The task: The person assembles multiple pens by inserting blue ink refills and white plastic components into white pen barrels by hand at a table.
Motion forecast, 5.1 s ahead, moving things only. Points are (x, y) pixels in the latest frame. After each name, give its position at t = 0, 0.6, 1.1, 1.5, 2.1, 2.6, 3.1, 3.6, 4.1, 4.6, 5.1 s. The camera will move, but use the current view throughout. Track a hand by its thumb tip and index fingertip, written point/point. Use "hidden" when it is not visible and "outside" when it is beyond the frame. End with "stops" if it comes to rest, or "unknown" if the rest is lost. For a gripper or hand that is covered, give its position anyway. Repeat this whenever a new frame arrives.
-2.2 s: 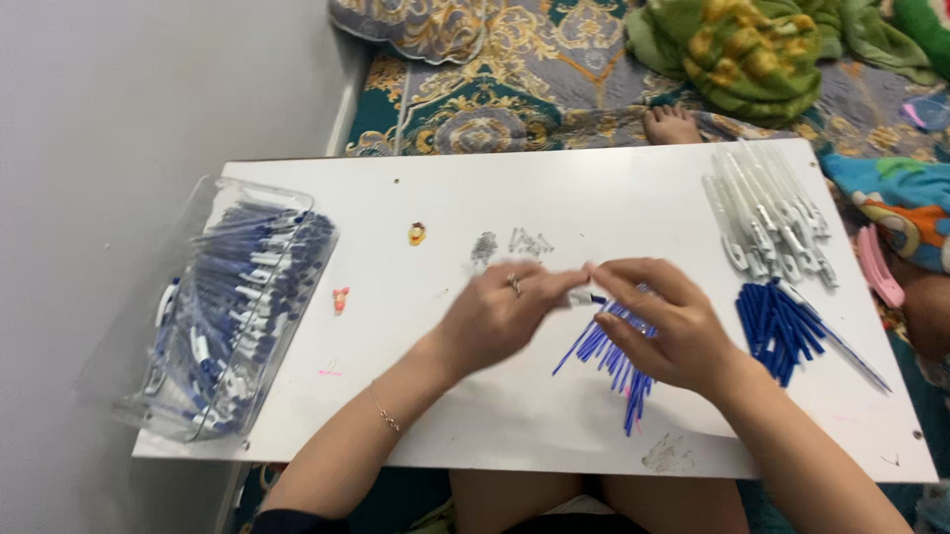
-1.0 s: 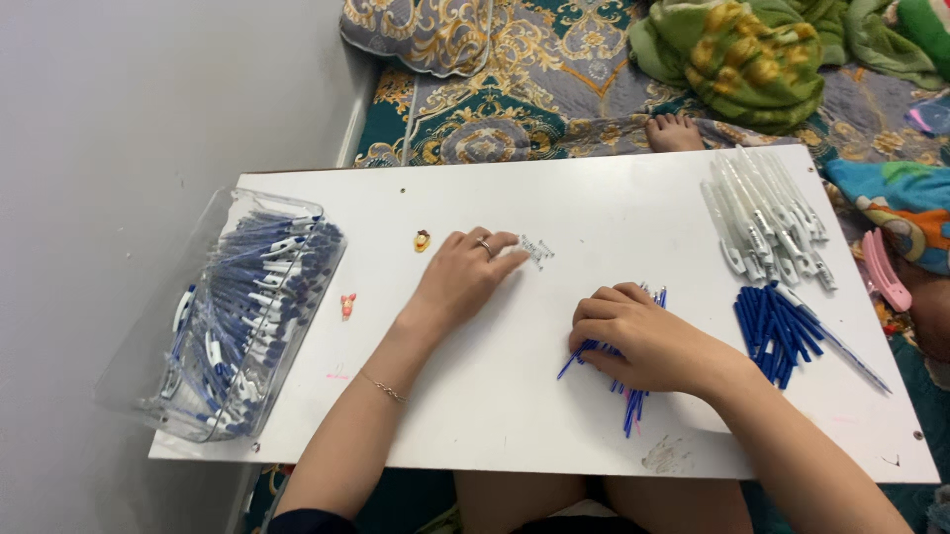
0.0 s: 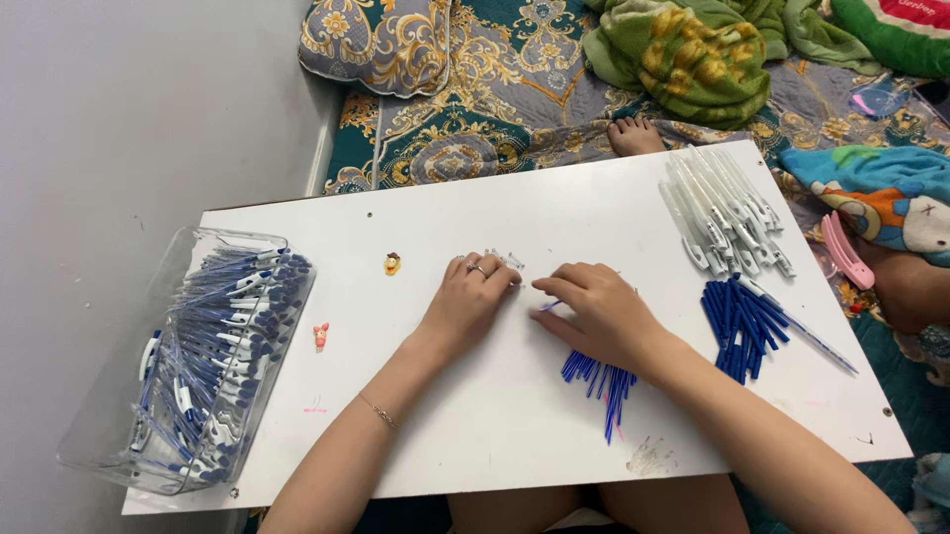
blue ink refill: (555, 304) (570, 283) (576, 280) (604, 249) (600, 295) (611, 290) (576, 295) (546, 288) (518, 270) (489, 259) (489, 244)
clear pen barrel with white clip: hidden hidden hidden hidden hidden hidden hidden hidden (672, 168) (590, 332) (557, 330)
left hand: (512, 284)/(512, 281) (508, 289)/(512, 285) (538, 299)/(542, 289) (571, 334)/(584, 332) (555, 321)/(555, 304) (554, 319)/(554, 302) (558, 321)/(563, 309) (548, 313)/(561, 312) (538, 300)/(542, 289) (511, 278)/(513, 266) (518, 280)/(534, 257)
right hand: (540, 309)/(536, 289) (568, 282)/(563, 276) (561, 268)/(552, 274) (601, 241)/(579, 236) (597, 282)/(584, 312) (611, 278)/(595, 307) (556, 298)/(558, 313) (692, 225)/(712, 214) (680, 203)/(688, 175) (554, 318)/(559, 319) (543, 313)/(532, 318)

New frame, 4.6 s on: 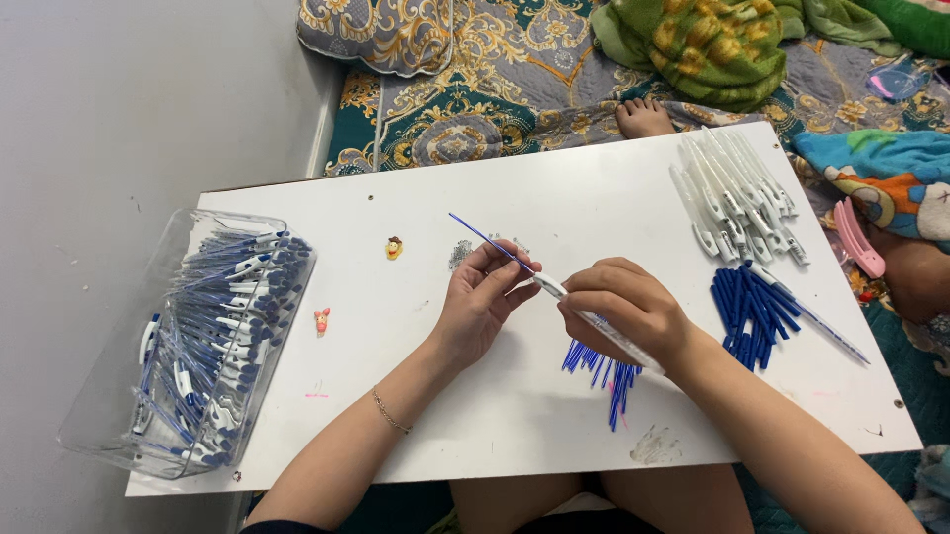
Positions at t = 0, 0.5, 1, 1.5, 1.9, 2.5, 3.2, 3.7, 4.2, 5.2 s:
clear pen barrel with white clip: (597, 320) (563, 317) (486, 273) (488, 261) (498, 269) (512, 285) (529, 299) (531, 299) (538, 302) (539, 311)
dark blue pen plunger: hidden hidden hidden hidden hidden hidden (597, 278) (574, 290) (570, 297) (560, 311)
left hand: (515, 264)/(518, 251) (523, 266)/(540, 242) (481, 251)/(489, 228) (494, 259)/(501, 257) (504, 277)/(516, 262) (533, 291)/(536, 274) (547, 303)/(558, 282) (540, 300)/(558, 281) (546, 307)/(557, 286) (547, 308)/(555, 295)
right hand: (559, 305)/(564, 307) (549, 300)/(537, 305) (663, 240)/(649, 240) (750, 274)/(733, 284) (723, 289)/(739, 300) (704, 282)/(721, 278) (611, 275)/(607, 254) (606, 284)/(595, 287) (600, 293)/(586, 303) (584, 324)/(581, 335)

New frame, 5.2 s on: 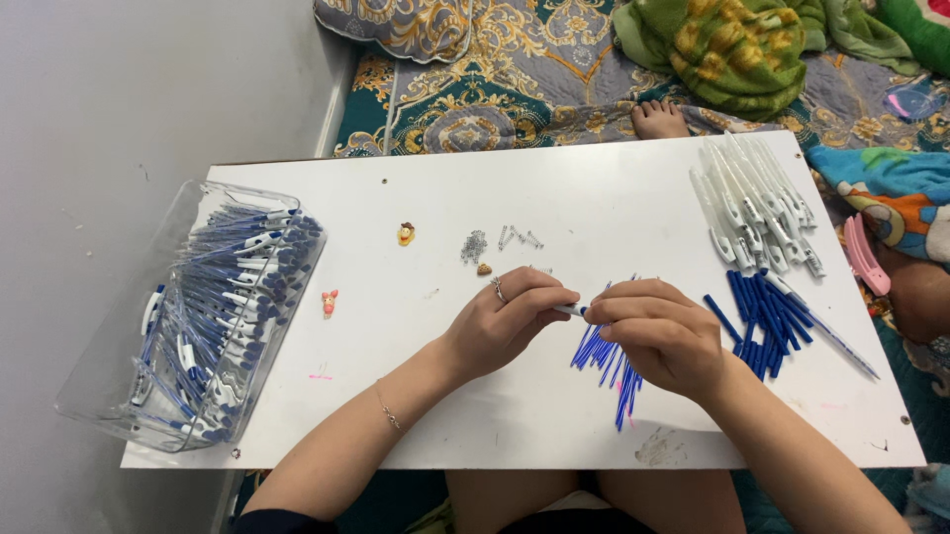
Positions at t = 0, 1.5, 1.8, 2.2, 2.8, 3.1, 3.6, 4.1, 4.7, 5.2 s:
clear pen barrel with white clip: (558, 309) (258, 205) (244, 234) hidden hidden hidden hidden hidden hidden hidden
dark blue pen plunger: (579, 310) (310, 199) (285, 226) hidden hidden hidden hidden hidden hidden hidden
blue ink refill: hidden hidden hidden hidden hidden (581, 358) (612, 264) (601, 258) (566, 265) (558, 265)
left hand: (564, 305)/(575, 293) (258, 230)/(283, 202) (230, 251)/(255, 218) (434, 217)/(442, 215) (529, 267)/(519, 266) (530, 267)/(520, 266) (530, 268)/(536, 265) (549, 277)/(555, 277) (553, 286)/(559, 283) (557, 289)/(562, 286)
right hand: (604, 324)/(601, 336) (587, 295)/(578, 260) (574, 332)/(556, 330) (583, 347)/(577, 345) (576, 352)/(574, 345) (576, 355)/(578, 349) (615, 261)/(614, 239) (616, 256)/(614, 246) (717, 249)/(742, 239) (716, 252)/(731, 256)

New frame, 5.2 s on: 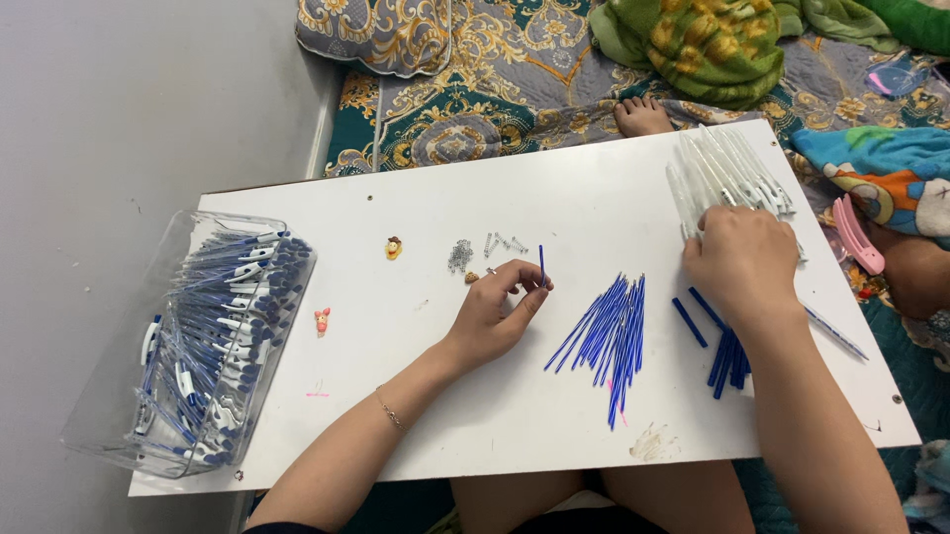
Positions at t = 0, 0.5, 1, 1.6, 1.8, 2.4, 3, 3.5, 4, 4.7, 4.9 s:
blue ink refill: (542, 267) (528, 257) (480, 247) (511, 226) (584, 183) (529, 274) (544, 282) (546, 278) (540, 266) (539, 268) hidden
clear pen barrel with white clip: hidden (648, 217) (587, 298) (555, 291) (574, 284) (531, 263) (556, 281) (555, 278) (549, 265) stops
dark blue pen plunger: (690, 322) (690, 322) (690, 322) (690, 322) (690, 322) (690, 322) (648, 266) (637, 252) (625, 251) (606, 250) (607, 255)
left hand: (542, 291)/(547, 287) (537, 283)/(540, 281) (514, 266)/(518, 258) (533, 284)/(549, 256) (533, 290)/(536, 237) (533, 286)/(547, 271) (535, 285)/(551, 274) (538, 281)/(554, 270) (530, 271)/(543, 260) stops
right hand: (699, 243)/(715, 245) (665, 229)/(674, 218) (564, 293)/(557, 280) (546, 298)/(543, 277) (564, 272)/(560, 252) (642, 272)/(651, 275) (642, 262)/(643, 263) (642, 257)/(650, 242) (632, 250)/(639, 242) (605, 259)/(610, 244) (603, 261)/(602, 252)

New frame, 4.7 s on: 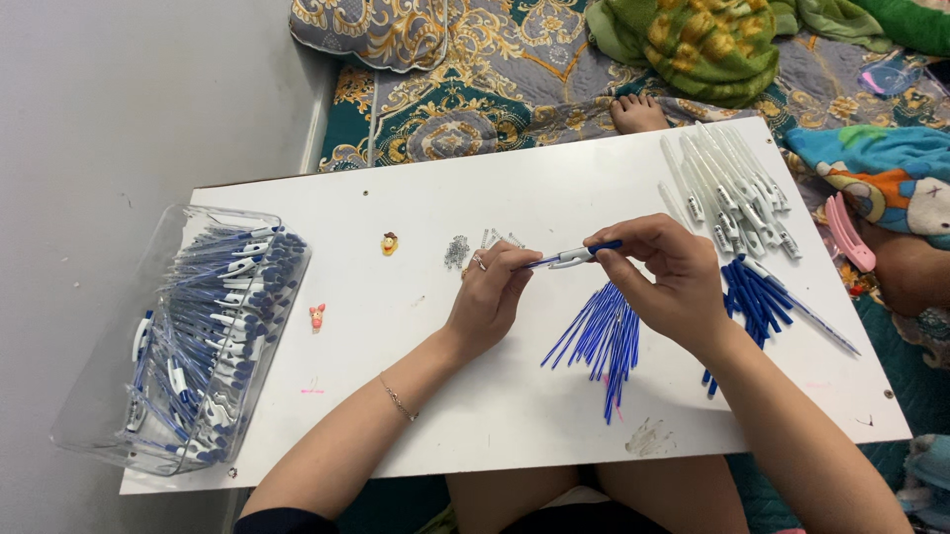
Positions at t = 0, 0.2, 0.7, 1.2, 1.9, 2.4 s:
clear pen barrel with white clip: (545, 261) (547, 261) (547, 262) (542, 264) (222, 272) hidden
dark blue pen plunger: (603, 246) (602, 251) (592, 258) (593, 259) (265, 258) hidden
left hand: (527, 269)/(540, 258) (527, 268)/(540, 258) (525, 265)/(540, 258) (525, 263)/(539, 259) (195, 294)/(215, 282) (366, 235)/(375, 228)
right hand: (601, 255)/(605, 240) (598, 257)/(597, 249) (599, 248)/(587, 250) (588, 262)/(585, 246) (513, 331)/(496, 318) (511, 316)/(509, 311)

